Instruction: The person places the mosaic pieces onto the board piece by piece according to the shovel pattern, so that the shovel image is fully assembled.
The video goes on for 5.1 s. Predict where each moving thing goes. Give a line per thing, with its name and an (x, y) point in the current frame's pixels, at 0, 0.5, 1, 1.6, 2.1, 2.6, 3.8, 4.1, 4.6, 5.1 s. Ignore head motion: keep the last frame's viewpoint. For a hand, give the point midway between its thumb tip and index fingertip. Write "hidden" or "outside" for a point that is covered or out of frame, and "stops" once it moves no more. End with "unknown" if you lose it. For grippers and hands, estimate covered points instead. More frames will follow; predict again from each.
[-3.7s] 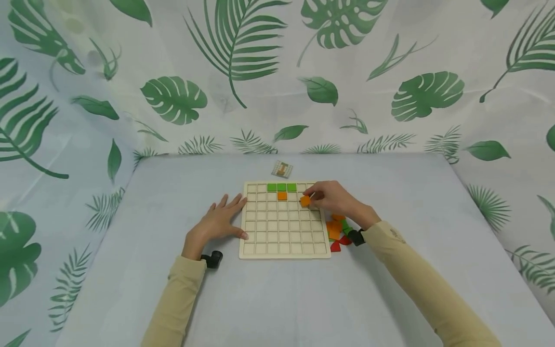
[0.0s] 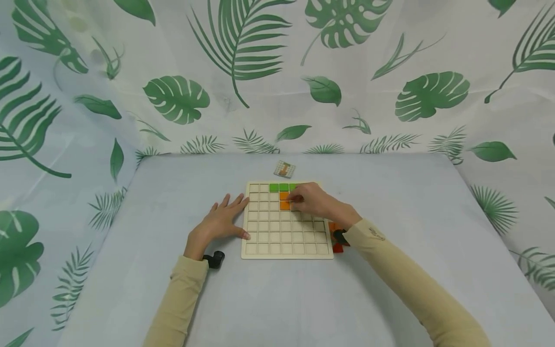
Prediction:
orange square tile: hidden hidden hidden (341, 216) (340, 214) (340, 215) (320, 207) (313, 208) (299, 211) (291, 213)
right hand: (298, 204) (319, 208) (334, 211) (345, 218) (345, 217) (346, 216) (331, 206) (323, 208) (310, 210) (301, 213)

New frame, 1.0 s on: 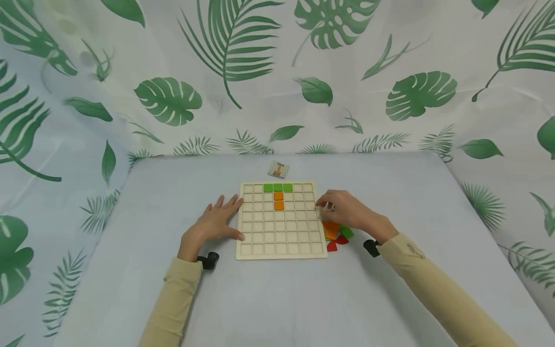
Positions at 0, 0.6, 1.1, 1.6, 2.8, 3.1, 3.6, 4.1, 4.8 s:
orange square tile: hidden (335, 214) (334, 213) (333, 213) (314, 206) (307, 207) (293, 211) (285, 213) (279, 215)
right hand: (328, 210) (339, 216) (339, 216) (340, 214) (324, 205) (317, 207) (304, 210) (295, 212) (289, 214)

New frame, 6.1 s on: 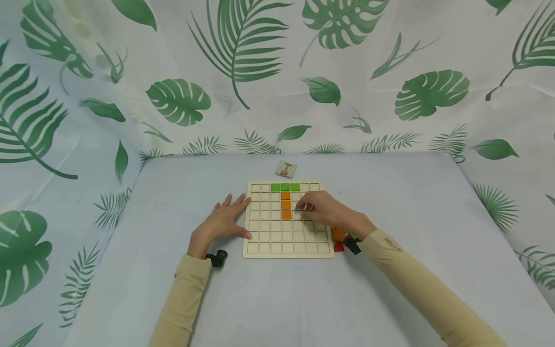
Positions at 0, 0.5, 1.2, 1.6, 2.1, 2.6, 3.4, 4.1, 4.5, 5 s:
orange square tile: hidden hidden hidden (342, 215) (342, 215) (339, 215) (328, 212) (314, 212) (306, 215) (295, 218)
right hand: (307, 213) (320, 215) (342, 217) (350, 216) (352, 215) (347, 214) (338, 212) (325, 213) (317, 216) (306, 219)

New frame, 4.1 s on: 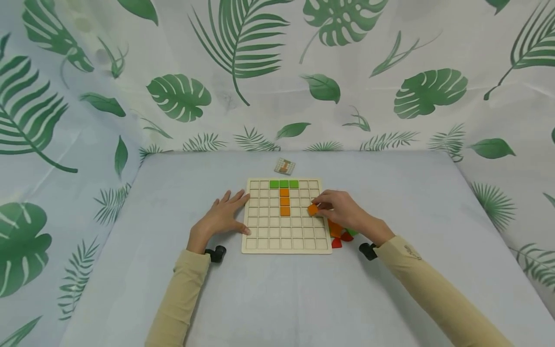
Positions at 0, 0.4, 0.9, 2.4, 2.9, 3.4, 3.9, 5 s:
orange square tile: (313, 209) (305, 212) (294, 215) (285, 221) stops
right hand: (323, 210) (315, 213) (305, 216) (296, 222) (295, 220) (304, 213) (320, 214) (341, 230)

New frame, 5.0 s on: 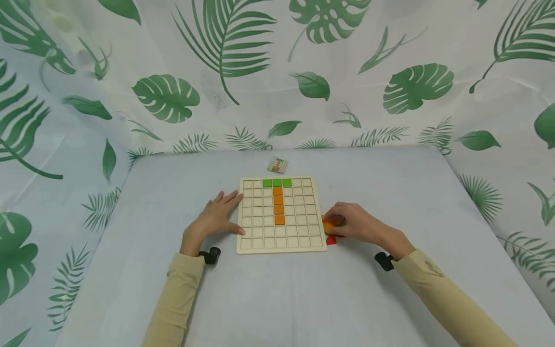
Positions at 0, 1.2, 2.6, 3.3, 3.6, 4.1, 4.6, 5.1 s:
orange square tile: (329, 225) (327, 220) (309, 215) (301, 215) (297, 216) (292, 218) stops
right hand: (334, 226) (334, 218) (319, 216) (311, 216) (308, 216) (302, 218) stops

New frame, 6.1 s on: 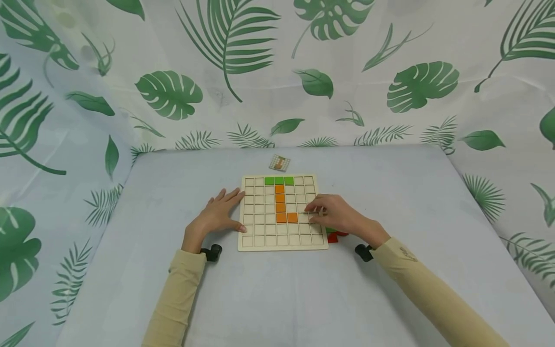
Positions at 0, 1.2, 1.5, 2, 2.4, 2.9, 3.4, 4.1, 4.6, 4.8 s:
orange square tile: hidden (330, 217) (330, 217) (328, 215) (318, 214) (310, 214) (300, 214) (289, 216) (278, 217) (274, 218)
right hand: (316, 217) (341, 217) (339, 216) (335, 211) (328, 212) (320, 213) (309, 215) (299, 216) (288, 216) (284, 217)

